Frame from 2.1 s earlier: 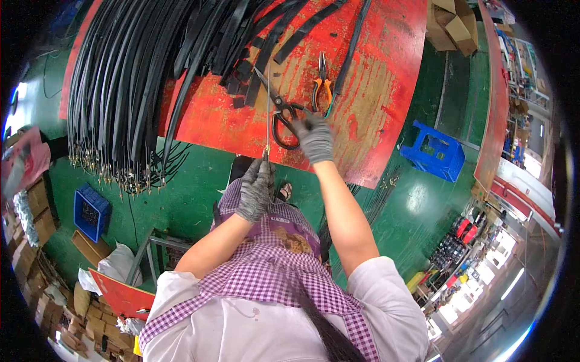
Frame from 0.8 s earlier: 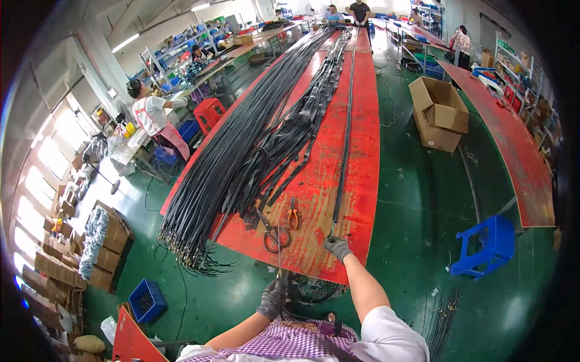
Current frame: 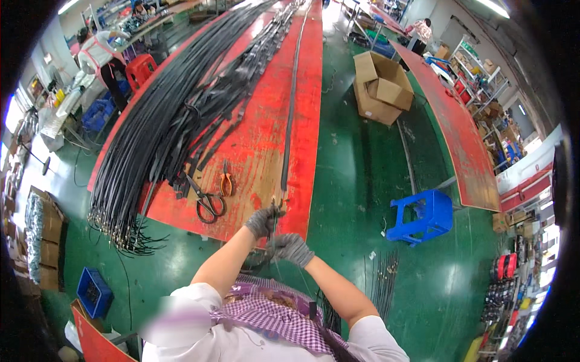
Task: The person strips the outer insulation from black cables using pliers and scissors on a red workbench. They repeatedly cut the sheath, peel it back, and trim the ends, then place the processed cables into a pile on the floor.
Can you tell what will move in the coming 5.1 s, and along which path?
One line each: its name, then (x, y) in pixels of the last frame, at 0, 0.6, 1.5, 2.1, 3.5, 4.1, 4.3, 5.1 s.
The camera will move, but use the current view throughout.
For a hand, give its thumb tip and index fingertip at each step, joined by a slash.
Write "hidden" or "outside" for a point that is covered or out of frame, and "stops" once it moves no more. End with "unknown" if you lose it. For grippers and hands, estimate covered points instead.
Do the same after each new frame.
black cable with brass connector: (274, 208) (261, 210) (232, 211) (217, 239) (281, 243) (289, 263) (286, 268) (278, 263)
green pull cord: (275, 231) (269, 205) (267, 200) (247, 197) (274, 237) (286, 245) (286, 247) (274, 239)
left hand: (274, 202)/(281, 210) (260, 208)/(263, 215) (232, 213)/(234, 219) (213, 243)/(215, 249) (272, 248)/(275, 247) (283, 268)/(289, 264) (284, 271)/(289, 266) (267, 271)/(275, 265)
right hand: (273, 252)/(267, 244) (268, 222)/(273, 212) (264, 198)/(263, 197) (245, 197)/(245, 193) (279, 250)/(277, 241) (285, 269)/(283, 259) (282, 274)/(280, 265) (274, 267)/(272, 262)

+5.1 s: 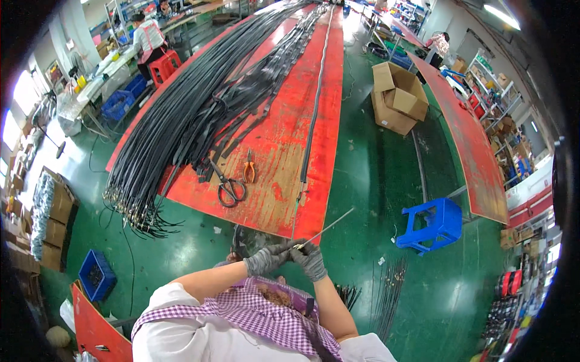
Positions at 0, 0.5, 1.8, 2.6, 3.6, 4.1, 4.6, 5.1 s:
long flat black sleeve: (317, 100) (317, 100) (279, 164) (279, 161) (284, 142) (281, 133) (283, 129) (283, 107)
black cable with brass connector: (297, 246) (286, 262) (267, 226) (270, 204) (278, 199) (276, 196) (281, 208) (288, 219)
green pull cord: (295, 222) (271, 219) (254, 204) (254, 204) hidden hidden hidden hidden
left hand: (286, 253)/(294, 248) (251, 257)/(262, 251) (284, 162)/(278, 172) (282, 168)/(278, 178) (289, 160)/(286, 168) (284, 154)/(283, 163) (287, 166)/(290, 172) (285, 185)/(290, 186)
right hand: (294, 249)/(292, 245) (266, 245)/(268, 245) (268, 214)/(261, 222) (270, 194)/(266, 200) (272, 186)/(270, 193) (276, 185)/(269, 189) (277, 195)/(271, 199) (249, 173)/(264, 170)

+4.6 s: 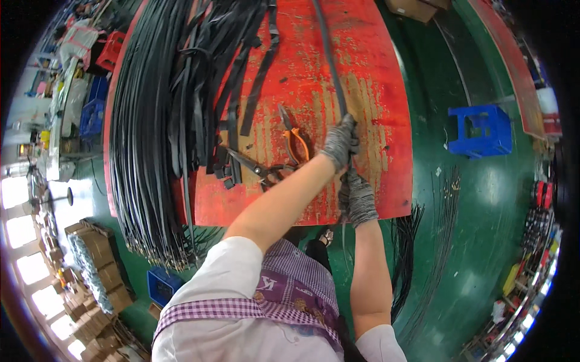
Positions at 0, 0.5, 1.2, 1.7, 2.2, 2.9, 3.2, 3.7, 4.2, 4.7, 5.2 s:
orange-handled pliers: (293, 135) (296, 130) (378, 194) (375, 172) (364, 171) (368, 179) (369, 200) (370, 201) (380, 214) (383, 214) (364, 210)
long flat black sleeve: (332, 63) (321, 25) (323, 31) (345, 77) (336, 78) (347, 82) (358, 107) (357, 112) (374, 139) (375, 136) (356, 128)
black cable with brass connector: (350, 172) (358, 180) (353, 184) (355, 188) (353, 190) (358, 198) (346, 210) (356, 227) (356, 227) (376, 218) (354, 221)
left hand: (349, 119)/(356, 126) (353, 147)/(360, 145) (358, 144)/(355, 136) (362, 154)/(359, 137) (359, 154)/(354, 135) (359, 229)/(355, 220) (336, 232)/(331, 226) (340, 242)/(336, 235) (321, 244)/(316, 238) (388, 241)/(384, 226) (361, 235)/(361, 233)
right hand: (351, 171)/(342, 179) (291, 143)/(311, 130) (384, 190)/(375, 185) (379, 198)/(368, 188) (374, 189)/(364, 184) (363, 189)/(363, 192) (365, 209)/(363, 212) (368, 215)/(368, 212) (378, 221)/(375, 220) (381, 225)/(377, 221) (365, 219)/(363, 223)

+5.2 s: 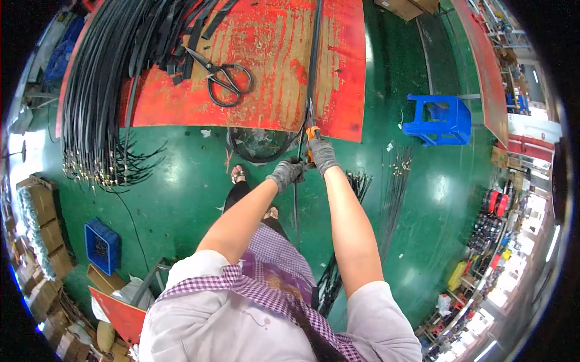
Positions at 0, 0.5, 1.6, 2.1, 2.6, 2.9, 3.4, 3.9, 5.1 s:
orange-handled pliers: (313, 132) (316, 132) (311, 137) (312, 137) (309, 134) (298, 134) (302, 136) stops
long flat black sleeve: (314, 52) (326, 50) (316, 66) outside outside outside (326, 3) outside (323, 20)
black cable with brass connector: (299, 158) (285, 184) (289, 181) (293, 187) (289, 182) (288, 158) (283, 185) (293, 182) (280, 182)
left hand: (307, 166)/(306, 167) (284, 213)/(285, 215) (291, 202)/(289, 201) (297, 222)/(292, 226) (282, 209)/(277, 210) (288, 183)/(291, 176) (274, 223)/(276, 218) (284, 218)/(284, 207) (263, 220)/(266, 216)
right hand: (312, 142)/(310, 148) (310, 140)/(309, 145) (309, 149)/(305, 154) (304, 147)/(306, 153) (300, 146)/(300, 151) (299, 145)/(301, 147) (295, 143)/(298, 148) (298, 142)/(299, 148) (296, 147)/(297, 151)

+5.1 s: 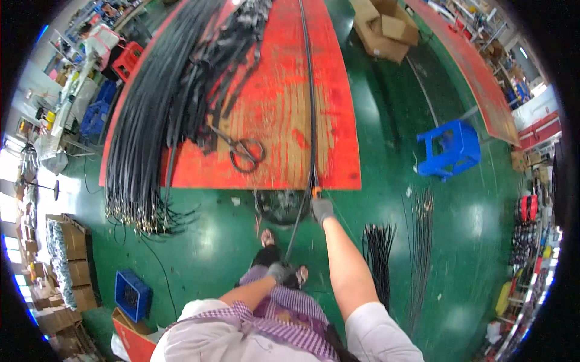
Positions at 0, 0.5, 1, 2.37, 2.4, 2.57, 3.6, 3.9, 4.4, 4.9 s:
orange-handled pliers: (316, 191) (322, 191) (320, 192) (319, 193) (319, 191) (321, 192) (310, 167) (315, 143) (316, 155) (314, 156)
long flat black sleeve: (312, 86) (320, 113) (317, 118) (315, 122) (314, 120) (315, 116) (299, 84) (307, 78) (307, 84) (301, 83)
black cable with brass connector: (295, 231) (300, 214) (298, 228) (292, 186) (292, 186) (292, 186) (282, 158) (296, 136) (310, 125) (297, 131)
left hand: (288, 271)/(290, 267) (300, 236)/(296, 235) (297, 258)/(295, 258) (287, 253)/(286, 249) (285, 247)/(284, 242) (278, 236)/(277, 232) (306, 147)/(310, 153) (305, 142)/(303, 147) (307, 148)/(311, 150) (310, 157)/(311, 156)
right hand: (310, 202)/(312, 206) (316, 199)/(315, 205) (316, 200)/(315, 206) (315, 199)/(315, 205) (316, 199)/(315, 205) (316, 199)/(315, 207) (311, 175)/(309, 177) (314, 151)/(314, 155) (315, 160)/(315, 170) (313, 164)/(313, 170)

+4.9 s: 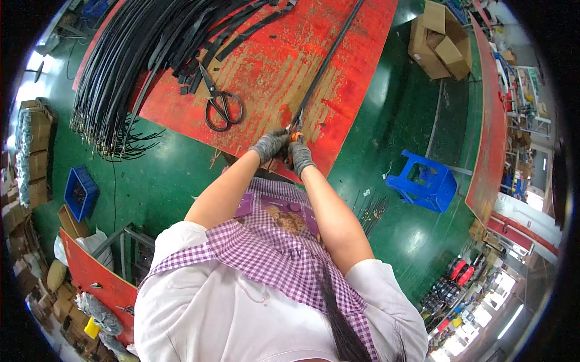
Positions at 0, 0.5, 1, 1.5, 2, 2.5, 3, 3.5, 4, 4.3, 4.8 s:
orange-handled pliers: (296, 137) (302, 136) (296, 132) (292, 132) (279, 132) (283, 141) (288, 142) (295, 142) (296, 141) (293, 140) (296, 135)
long flat black sleeve: (327, 59) (366, 20) (362, 15) (364, 9) (365, 4) (378, 9) (376, 3) outside outside outside (371, 4)
black cable with brass connector: (286, 129) (286, 151) (284, 157) (286, 153) (293, 149) (310, 141) (304, 135) (298, 138) (297, 138) (295, 140) (290, 134)
left hand: (291, 137)/(293, 135) (273, 167)/(270, 163) (273, 171)/(273, 165) (271, 154)/(270, 148) (274, 132)/(269, 127) (297, 117)/(291, 119) (299, 115)/(292, 118) (297, 119)/(294, 119) (297, 119)/(295, 118) (292, 117)/(291, 116) (284, 131)/(284, 133)
right hand: (291, 144)/(288, 150) (293, 139)/(293, 143) (290, 139)/(289, 143) (288, 137)/(285, 140) (280, 139)/(279, 140) (278, 151)/(276, 148) (281, 144)/(278, 147) (288, 154)/(289, 155) (289, 157)/(290, 153) (285, 152)/(284, 152) (289, 147)/(290, 150)

